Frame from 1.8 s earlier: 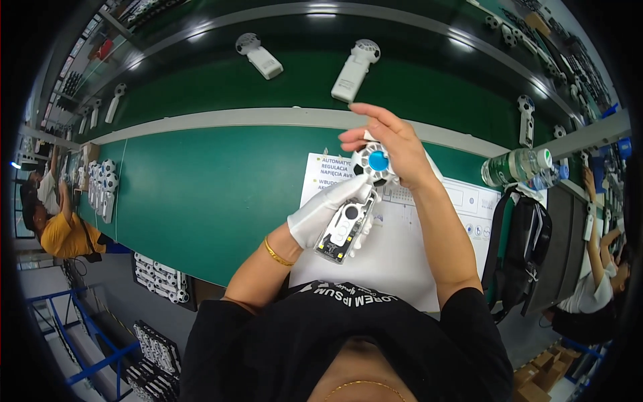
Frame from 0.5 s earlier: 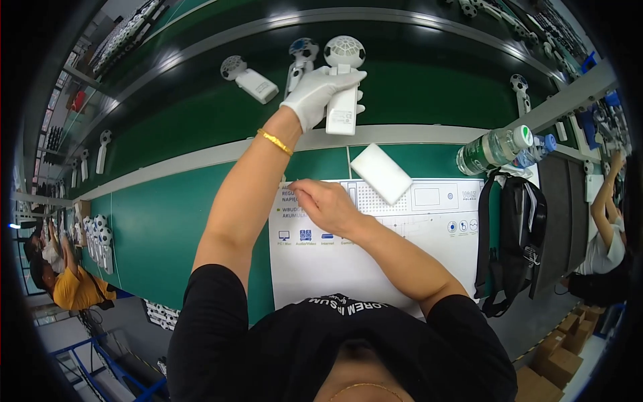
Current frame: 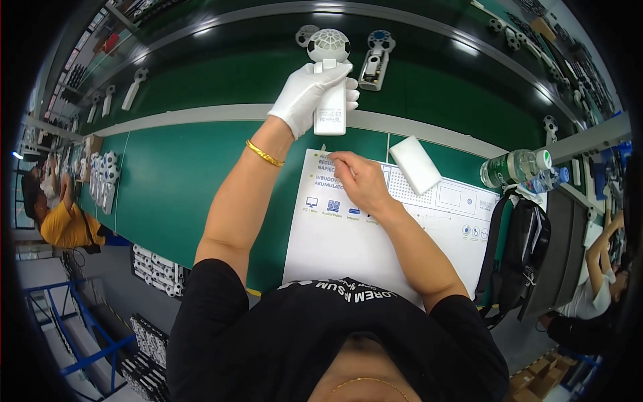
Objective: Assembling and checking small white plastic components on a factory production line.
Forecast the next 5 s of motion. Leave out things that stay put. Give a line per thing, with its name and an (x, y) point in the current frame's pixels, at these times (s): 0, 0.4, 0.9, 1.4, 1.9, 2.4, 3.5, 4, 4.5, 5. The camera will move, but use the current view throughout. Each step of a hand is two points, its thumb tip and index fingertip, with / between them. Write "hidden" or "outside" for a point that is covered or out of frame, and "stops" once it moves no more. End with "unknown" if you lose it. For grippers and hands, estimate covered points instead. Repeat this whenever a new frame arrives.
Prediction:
white soccer-ball handheld fan: (330, 83) (326, 96) (300, 110) (292, 118) (308, 124) hidden (392, 89) (378, 65) (408, 76) (408, 76)
white soccer-ball handheld fan: (305, 36) (305, 36) (305, 36) (305, 36) (305, 36) (305, 36) (457, 81) (448, 74) (332, 153) hidden
crumpled white wiping cloth: hidden hidden hidden hidden (386, 189) hidden hidden (466, 127) (368, 194) hidden
left hand: (347, 67)/(344, 71) (340, 77)/(336, 82) (289, 80)/(305, 86) (274, 89)/(293, 93) (315, 104)/(311, 105) (366, 148)/(352, 142) (375, 70)/(376, 84) (364, 68)/(350, 55) (353, 159)/(343, 147) (365, 170)/(352, 149)
right hand: (338, 163)/(333, 156) (348, 164)/(342, 158) (358, 168)/(353, 163) (364, 169)/(358, 163) (379, 149)/(370, 143) (349, 107)/(332, 95) (467, 85)/(478, 80) (455, 88)/(451, 97) (354, 194)/(351, 179) (336, 122)/(325, 107)

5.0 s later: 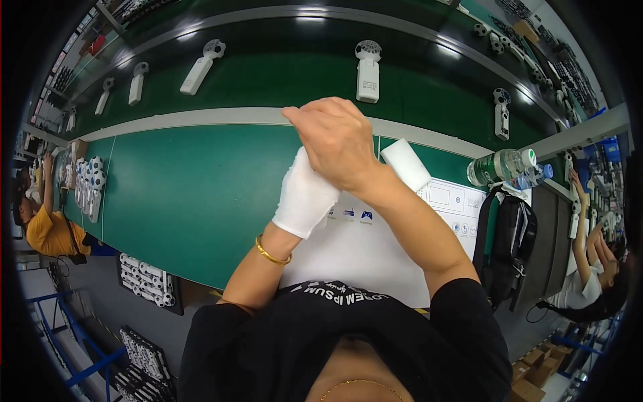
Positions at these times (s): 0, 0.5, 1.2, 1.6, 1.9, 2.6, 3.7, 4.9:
white soccer-ball handheld fan: hidden hidden (332, 199) (334, 150) (343, 74) (456, 106) stops
white soccer-ball handheld fan: (138, 83) (138, 83) (138, 83) (138, 83) (138, 83) (138, 83) (138, 83) (231, 65)
left hand: (339, 165)/(327, 146) (340, 176)/(331, 157) (314, 159)/(340, 181) (316, 119)/(330, 129) (338, 65)/(329, 61) (286, 114)/(287, 105) (269, 102)/(270, 94) (242, 61)/(229, 63)
right hand: (309, 118)/(299, 104) (304, 134)/(299, 119) (312, 121)/(296, 100) (346, 135)/(339, 128) (313, 166)/(310, 159) (317, 196)/(295, 183) (325, 176)/(311, 160) (320, 176)/(314, 171)

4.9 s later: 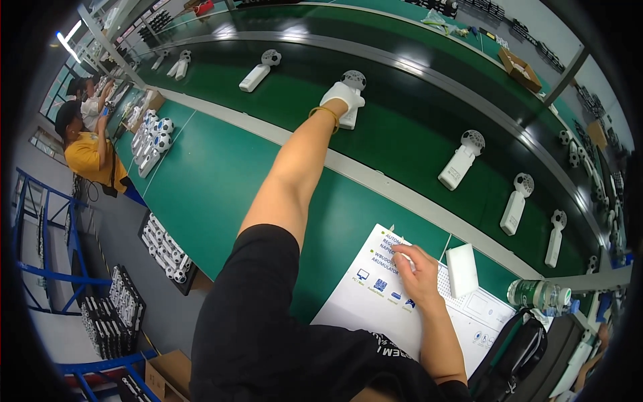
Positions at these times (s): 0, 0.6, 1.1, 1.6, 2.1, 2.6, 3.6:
white soccer-ball handheld fan: (350, 99) (417, 228) (431, 286) (521, 334) (554, 296) (540, 219) (572, 278)
white soccer-ball handheld fan: (259, 71) (259, 71) (259, 71) (259, 71) (259, 71) (259, 71) (347, 86)
crumpled white wiping cloth: hidden (450, 246) (456, 244) (461, 198) (465, 264) (512, 302) (548, 333)
left hand: (361, 99)/(346, 94) (411, 215)/(403, 200) (422, 275)/(424, 261) (412, 229)/(441, 258) (437, 168)/(430, 173) (451, 135)/(439, 122) (338, 95)/(328, 77)
right hand: (399, 256)/(395, 248) (466, 216)/(456, 202) (429, 198)/(411, 196) (472, 200)/(462, 177) (495, 236)/(487, 222) (466, 379)/(454, 378) (562, 323)/(571, 310)

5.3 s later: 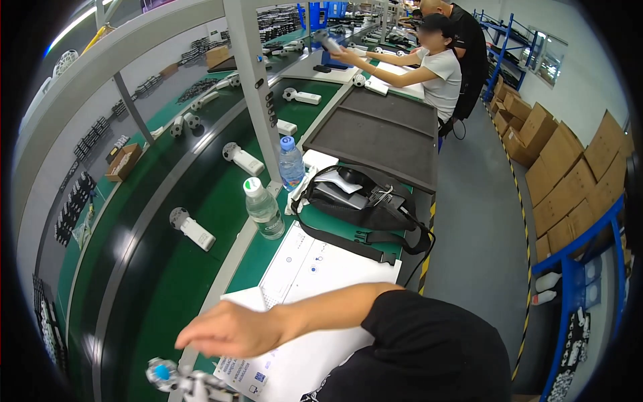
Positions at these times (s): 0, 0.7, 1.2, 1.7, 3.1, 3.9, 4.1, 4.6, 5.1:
white soccer-ball handheld fan: (187, 383) (220, 388) (237, 389) (233, 396) (226, 179) stops
white soccer-ball handheld fan: hidden hidden hidden hidden outside (207, 398) (235, 396) (241, 389) (240, 393)
left hand: (191, 386)/(181, 368) (234, 361)/(220, 354) (242, 380)/(226, 373) (214, 395)/(220, 384) (134, 394)/(125, 398) (192, 398)/(198, 383) (221, 385)/(221, 373) (234, 367)/(223, 362) (231, 374)/(230, 368)
right hand: (202, 347)/(186, 345) (197, 363)/(192, 361) (196, 381)/(190, 391) (190, 378)/(184, 387) (229, 384)/(225, 387) (182, 351)/(178, 355) (175, 378)/(168, 377) (194, 380)/(193, 378) (201, 381)/(200, 386)

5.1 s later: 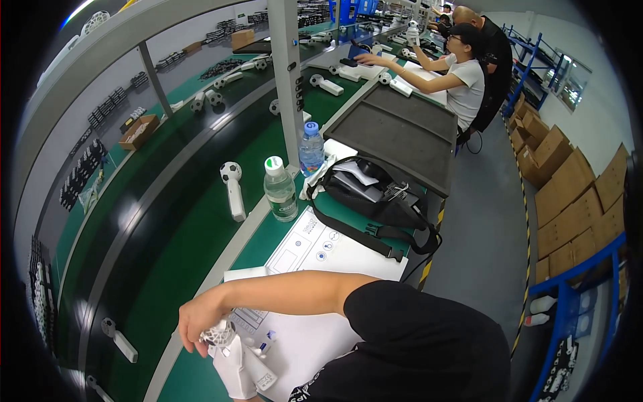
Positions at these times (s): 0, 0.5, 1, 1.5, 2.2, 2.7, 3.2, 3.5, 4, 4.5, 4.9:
white soccer-ball handheld fan: (242, 356) (238, 361) (168, 286) (182, 232) stops
white soccer-ball handheld fan: (121, 341) (121, 341) (121, 341) (121, 341) (145, 289) (178, 350) (190, 366) (201, 363) (196, 390) (163, 391) (129, 394)
crumpled white wiping cloth: hidden hidden hidden hidden hidden (199, 312) hidden hidden hidden (213, 321) (238, 334)
left hand: (231, 339)/(231, 333) (217, 344)/(235, 343) (161, 276)/(164, 272) (152, 271)/(133, 264) (139, 308)/(137, 303) (212, 330)/(205, 327) (222, 341)/(213, 338) (229, 342)/(225, 342) (190, 356)/(215, 348) (169, 352)/(185, 342) (152, 339)/(163, 328)
right hand: (199, 342)/(197, 347) (188, 335)/(179, 338) (221, 326)/(215, 327) (222, 328)/(217, 331) (223, 332)/(216, 333) (171, 290)/(158, 285) (175, 335)/(165, 336) (185, 338)/(182, 339) (166, 345)/(154, 337) (185, 310)/(180, 313) (207, 327)/(198, 320)

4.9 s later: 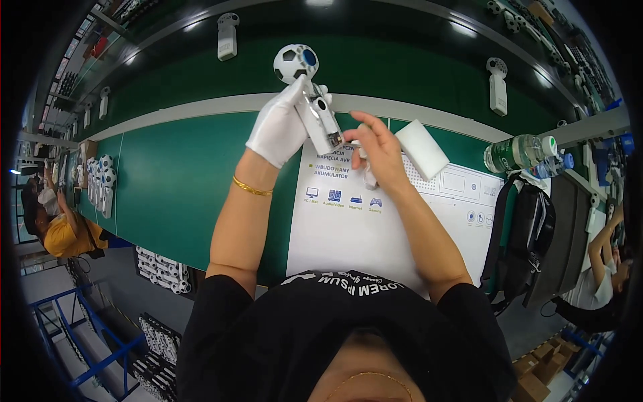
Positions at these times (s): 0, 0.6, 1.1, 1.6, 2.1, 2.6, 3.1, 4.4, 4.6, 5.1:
white soccer-ball handheld fan: (311, 98) (344, 93) (360, 85) (352, 41) stops
white soccer-ball handheld fan: (227, 36) (227, 36) (227, 36) (227, 36) (280, 13) (239, 111) (318, 164) (226, 230) (262, 213) (287, 154)
crumpled white wiping cloth: (367, 169) (370, 165) (371, 164) (364, 160) (366, 163) (380, 156) hidden hidden hidden (357, 151)
left hand: (295, 75)/(317, 81) (330, 71)/(343, 76) (352, 69)/(352, 76) (362, 46)/(352, 42) (306, 32)/(285, 20) (325, 100)/(327, 96) (348, 158)/(337, 142) (322, 151)/(352, 176) (328, 148)/(360, 179) (284, 133)/(314, 135)
right hand: (355, 131)/(350, 115) (385, 116)/(341, 132) (382, 111)/(343, 136) (366, 120)/(339, 125) (360, 126)/(340, 130) (383, 113)/(363, 110) (314, 100)/(301, 89) (326, 106)/(314, 91) (346, 99)/(321, 87) (366, 103)/(345, 87)

